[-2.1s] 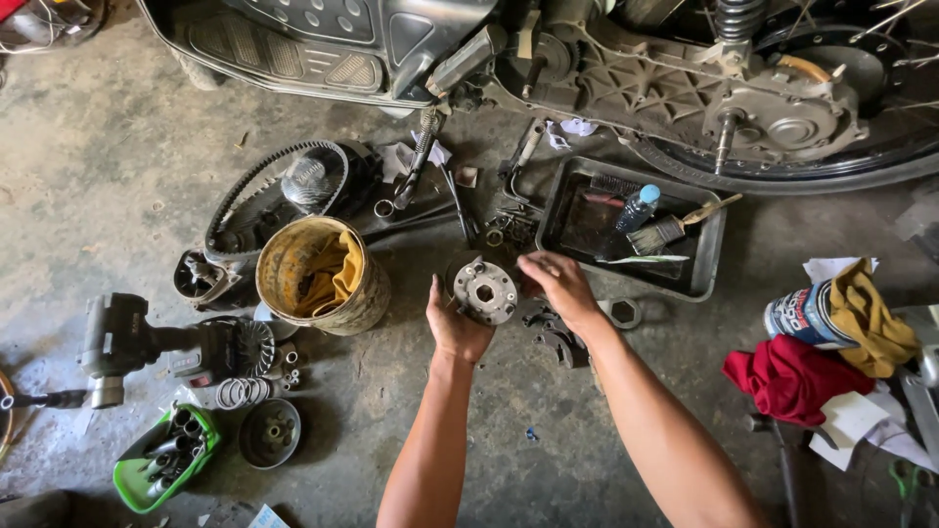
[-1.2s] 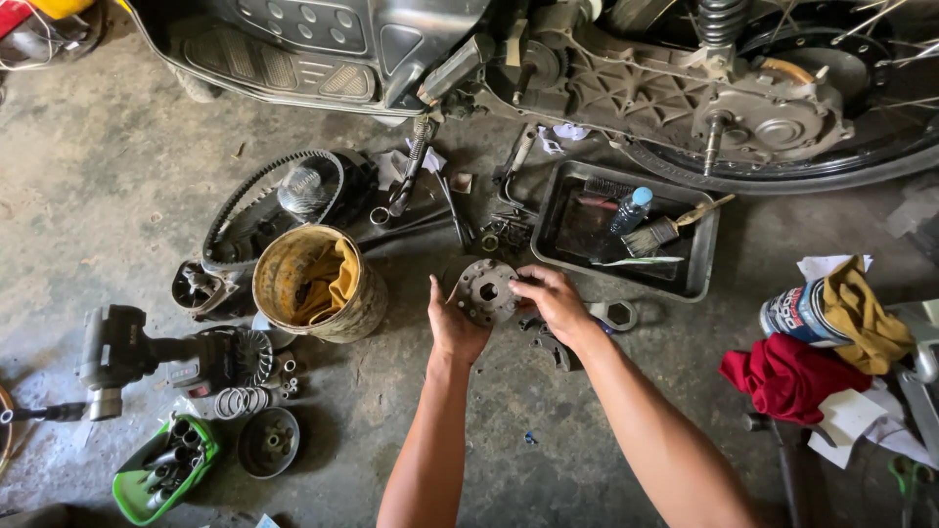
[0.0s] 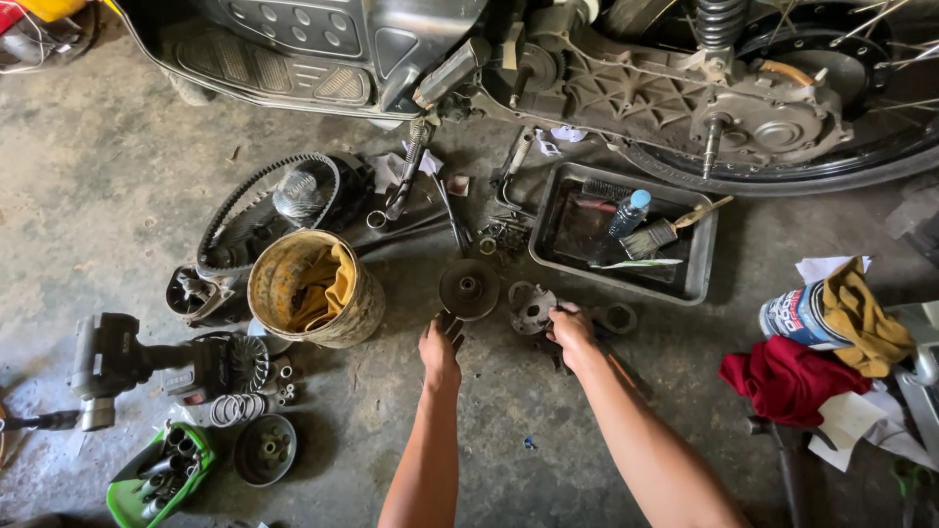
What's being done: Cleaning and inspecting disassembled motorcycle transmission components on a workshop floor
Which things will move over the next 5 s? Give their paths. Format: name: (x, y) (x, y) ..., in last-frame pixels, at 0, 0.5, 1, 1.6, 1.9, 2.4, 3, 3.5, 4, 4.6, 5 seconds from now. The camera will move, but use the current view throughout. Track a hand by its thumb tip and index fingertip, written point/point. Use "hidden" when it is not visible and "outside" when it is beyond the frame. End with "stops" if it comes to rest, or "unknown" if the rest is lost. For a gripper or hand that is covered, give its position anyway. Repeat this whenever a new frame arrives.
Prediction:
dark curved clutch shoes: (555, 349) (555, 349) (555, 349) (555, 349) (555, 349) (555, 349) (555, 349) (555, 328) (639, 284) (708, 343) (729, 345)
left hand: (437, 313)/(439, 313) (438, 313)/(439, 314) (456, 310)/(448, 310) (456, 303)/(448, 302) (484, 298)/(476, 291) (488, 264)/(484, 259) (482, 265)/(480, 262) (523, 290)/(523, 271) (551, 313)/(553, 299) (554, 311)/(554, 305) (557, 319)/(558, 305)
right hand: (551, 307)/(553, 306) (549, 314)/(552, 306) (530, 357)/(543, 311) (538, 355)/(542, 309) (543, 360)/(547, 313) (550, 364)/(557, 314) (548, 353)/(567, 322) (556, 355)/(578, 323) (643, 315)/(653, 272) (689, 356)/(722, 342) (701, 355)/(732, 342)

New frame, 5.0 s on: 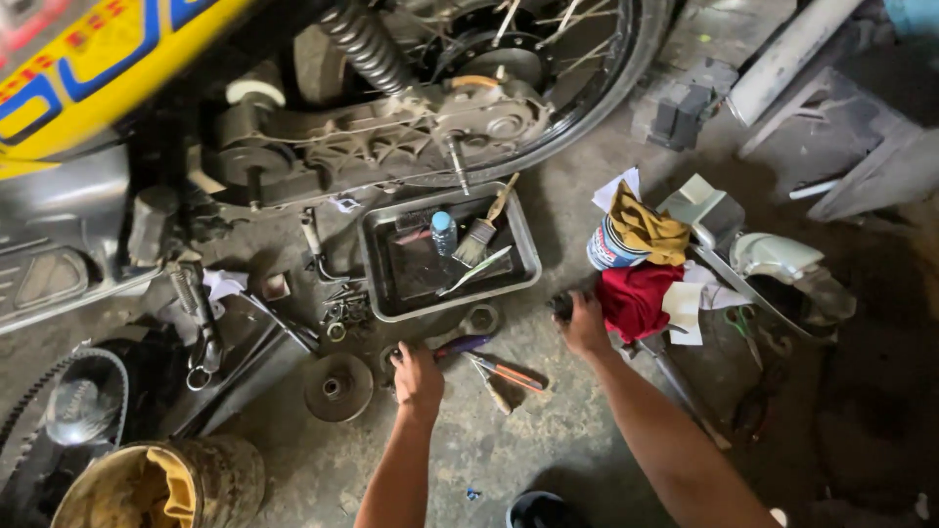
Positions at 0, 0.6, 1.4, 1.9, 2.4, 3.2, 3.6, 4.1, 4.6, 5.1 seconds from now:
round metal clutch plate: (399, 361) (535, 319) (561, 323) (548, 323) (532, 323) stops
dark curved clutch shoes: (563, 305) (589, 316) (595, 317) (585, 315) (576, 313) stops
round pulley disc with hub: (336, 387) (336, 387) (336, 387) (336, 387) (315, 403) (312, 397) (318, 395) (312, 397) (320, 402) (325, 405)
large flat double-ring wrench: (448, 337) (448, 337) (448, 337) (448, 337) (415, 359) (522, 380) (538, 371) stops
screwdriver with blue and red handle: (458, 346) (458, 346) (458, 346) (458, 346) (429, 363) (537, 387) (545, 379) (557, 368) stops
orange-handled pliers: (508, 374) (508, 374) (508, 374) (508, 374) (491, 414) hidden hidden hidden hidden hidden
rectangular metal tray: (450, 251) (450, 251) (450, 251) (450, 251) (450, 251) (450, 251) (450, 251) (450, 251) (450, 251) (432, 260)
left hand: (426, 364)/(419, 350) (552, 328)/(549, 317) (586, 365)/(598, 344) (365, 383)/(336, 382) (339, 406)/(289, 398) (329, 393)/(285, 394) (334, 397)/(287, 394) (345, 395)/(280, 385) (358, 411)/(289, 391) (368, 414)/(294, 381)
right hand: (553, 320)/(568, 295) (583, 322)/(600, 307) (588, 310)/(596, 298) (499, 331)/(505, 315) (426, 404)/(415, 355) (552, 405)/(535, 386) (567, 395)/(554, 369) (583, 396)/(564, 361) (538, 338)/(547, 314) (506, 281)/(519, 275)

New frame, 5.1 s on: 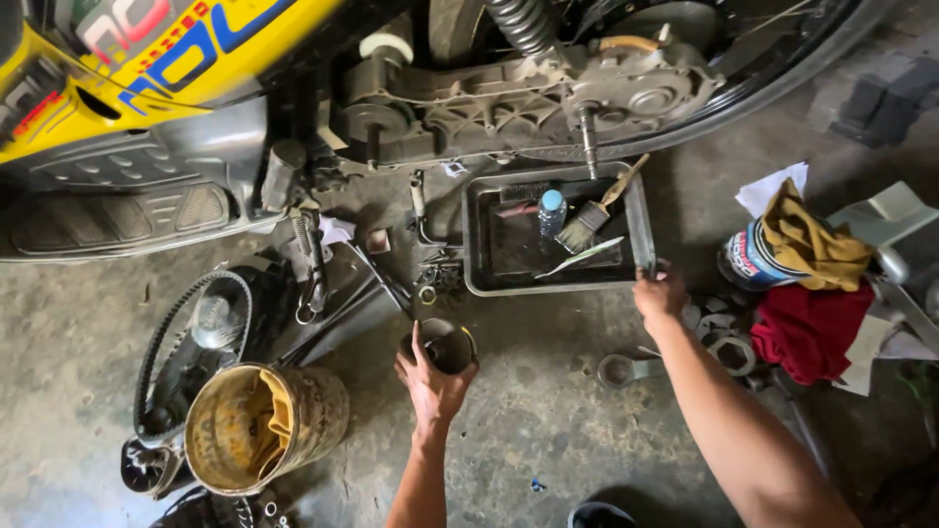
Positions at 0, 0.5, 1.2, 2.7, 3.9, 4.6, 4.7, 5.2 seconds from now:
round metal clutch plate: (665, 320) (665, 320) (665, 320) (665, 320) (665, 320) (665, 320) (665, 320) (560, 337)
dark curved clutch shoes: (710, 317) (710, 317) (710, 317) hidden (696, 300) (645, 281) (645, 279) (614, 276)
round pulley disc with hub: (439, 348) (451, 345) (392, 298) (556, 290) (534, 272) stops
rectangular metal tray: (558, 229) (561, 234) (544, 327) (448, 379) stops
small plastic bottle with blue cap: (552, 214) (552, 214) (537, 307) (434, 362) stops
wooden-handled paintbrush: (597, 210) (597, 210) (578, 285) (473, 318) stops
white and green toothbrush: (581, 257) (581, 257) (579, 345) (483, 375) stops
left hand: (476, 366)/(417, 320) (490, 364)/(433, 316) (433, 316)/(361, 276) (590, 323)/(545, 257) (650, 381)/(640, 357) (639, 383)/(622, 351) (643, 383)/(626, 348) (582, 345)/(573, 333)
right hand: (634, 265)/(650, 262) (638, 271)/(649, 270) (649, 344)/(653, 323) (671, 323)/(677, 312) (667, 329)/(714, 295) (646, 295)/(657, 286) (637, 301)/(648, 289) (594, 333)/(601, 318)

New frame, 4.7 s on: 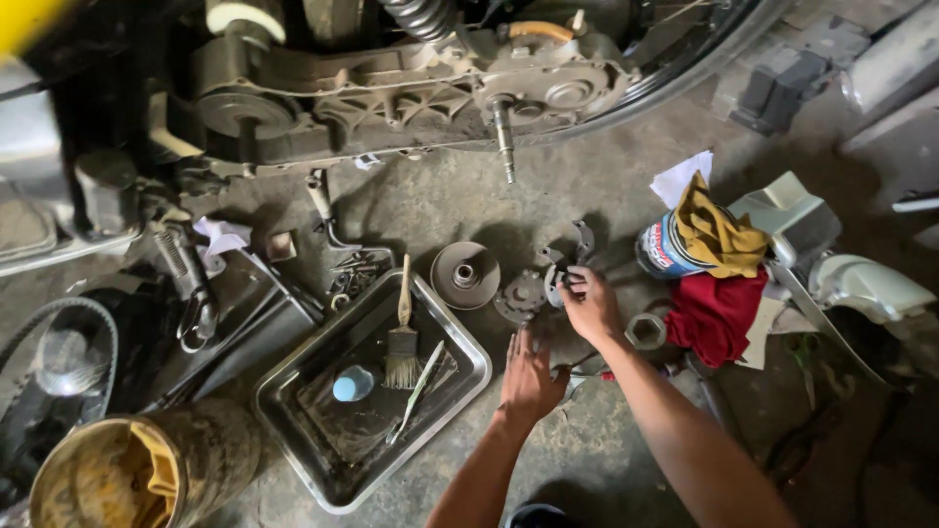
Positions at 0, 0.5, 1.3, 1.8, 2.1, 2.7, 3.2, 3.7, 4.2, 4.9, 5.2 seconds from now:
round metal clutch plate: (519, 296) (486, 331) (393, 372) (326, 401) stops
dark curved clutch shoes: (565, 265) (531, 265) stops
rectangular metal tray: (373, 390) (373, 390) (353, 369) (374, 352) (364, 359) stops
small plastic bottle with blue cap: (354, 384) (354, 384) (354, 384) (354, 384) (354, 384) (369, 346) (408, 319) (419, 317) (440, 309) (415, 302) (393, 346)
left hand: (567, 369)/(550, 335) (505, 341)/(496, 327) (308, 428)/(308, 427) (328, 440)/(327, 434) (337, 437)/(332, 426) (327, 418)/(333, 406) (351, 411)/(353, 400) (386, 416)/(364, 388) (382, 411)/(366, 390) (374, 425)/(360, 399) (372, 427)/(357, 402)
right hand: (559, 285)/(570, 272) (519, 321)/(525, 305) (440, 379)/(431, 370) (378, 393)/(371, 388) (376, 375)/(384, 356) (379, 338)/(383, 309) (414, 319)/(420, 290) (420, 331)/(434, 287) (433, 324)/(457, 284) (410, 319)/(426, 284) (413, 364)/(401, 330)

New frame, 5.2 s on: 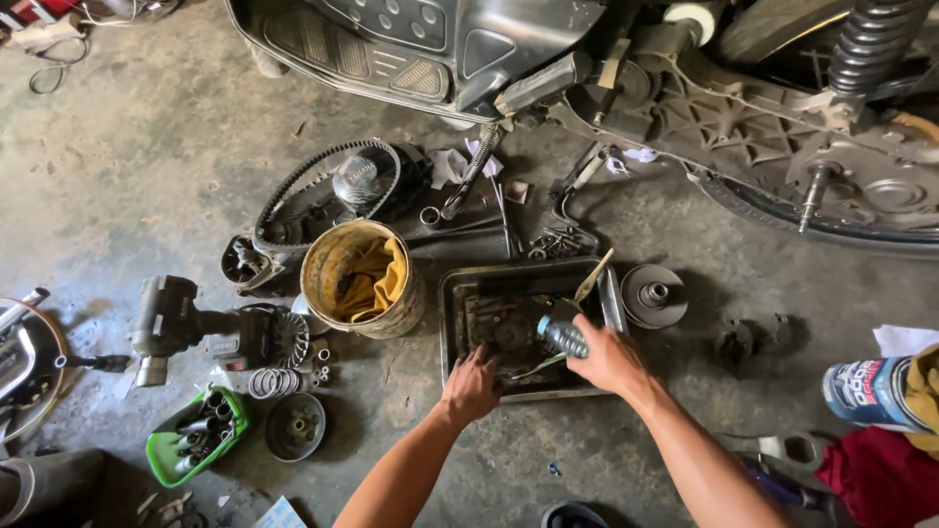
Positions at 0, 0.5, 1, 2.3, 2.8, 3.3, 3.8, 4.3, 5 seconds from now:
round metal clutch plate: (511, 331) (511, 331) (511, 331) (511, 331) (511, 331) (511, 331) (511, 331) (511, 331) (593, 304)
rectangular metal tray: (533, 330) (533, 330) (533, 330) (533, 335) (534, 337) (537, 338) (537, 339) (538, 336) (617, 301)
small plastic bottle with blue cap: (563, 336) (567, 341) (589, 317) (607, 323) (607, 323) (607, 323) (607, 323) (607, 323) (704, 308)
wooden-handled paintbrush: (578, 296) (578, 296) (578, 296) (578, 296) (578, 296) (578, 296) (578, 296) (578, 296) (677, 299)
white and green toothbrush: (541, 365) (541, 365) (541, 365) (541, 365) (541, 365) (541, 365) (541, 365) (541, 365) (645, 352)
left hand: (501, 387)/(498, 360) (494, 386)/(494, 357) (492, 375)/(490, 354) (469, 349)/(452, 335) (460, 360)/(444, 327) (478, 340)/(470, 314) (435, 287)/(422, 252) (438, 289)/(419, 259) (410, 309)/(398, 286)
right hand: (566, 361)/(572, 329) (573, 363)/(576, 327) (575, 344)/(603, 319) (615, 353)/(632, 334) (620, 351)/(634, 337) (620, 351)/(635, 340) (618, 344)/(632, 337) (624, 340)/(635, 335) (709, 340)/(724, 337)

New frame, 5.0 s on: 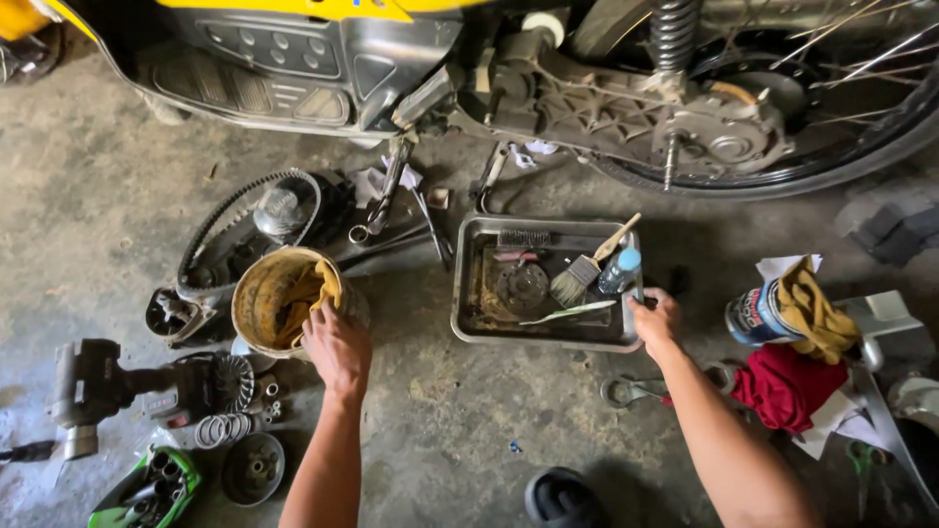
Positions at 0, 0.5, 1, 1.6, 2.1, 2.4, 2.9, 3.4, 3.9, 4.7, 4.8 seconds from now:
round metal clutch plate: (522, 285) (535, 275) (549, 272) (483, 360) (476, 394) (479, 402) (479, 402) (472, 377) (473, 373) (492, 355) (500, 359)
rectangular metal tray: (547, 282) (554, 273) (571, 268) (509, 342) (506, 376) (506, 380) (507, 381) (500, 364) (501, 358) (531, 351) (531, 351)
small plastic bottle with blue cap: (619, 271) (633, 263) (658, 264) (580, 294) (578, 331) (577, 338) (577, 338) (561, 307) (572, 287) stops
dirty yellow bucket with rag: (295, 302) (328, 317) (460, 361) hidden hidden hidden hidden hidden hidden hidden hidden
wooden-handled paintbrush: (590, 264) (605, 261) (629, 266) (551, 307) (545, 334) (544, 337) (544, 337) (531, 314) (547, 301) stops
white and green toothbrush: (569, 312) (578, 304) (603, 309) (559, 382) (565, 433) (587, 454) (587, 454) (565, 386) (582, 360) stops
left hand: (352, 323)/(336, 303) (385, 355)/(380, 338) (510, 419)/(508, 382) (479, 442)/(434, 419) (399, 394)/(384, 389) (391, 401)/(383, 394) (394, 403)/(381, 386) (393, 380)/(372, 366) (395, 379)/(377, 363) (490, 383)/(488, 377) (491, 397)/(484, 374)
right hand: (629, 299)/(641, 294) (642, 291)/(651, 291) (662, 303)/(670, 297) (610, 327)/(620, 315) (593, 347)/(599, 334) (551, 447)/(556, 428) (529, 434)/(508, 415) (514, 411)/(503, 399) (510, 441)/(498, 393) (528, 381)/(514, 365) (533, 398)/(519, 376)

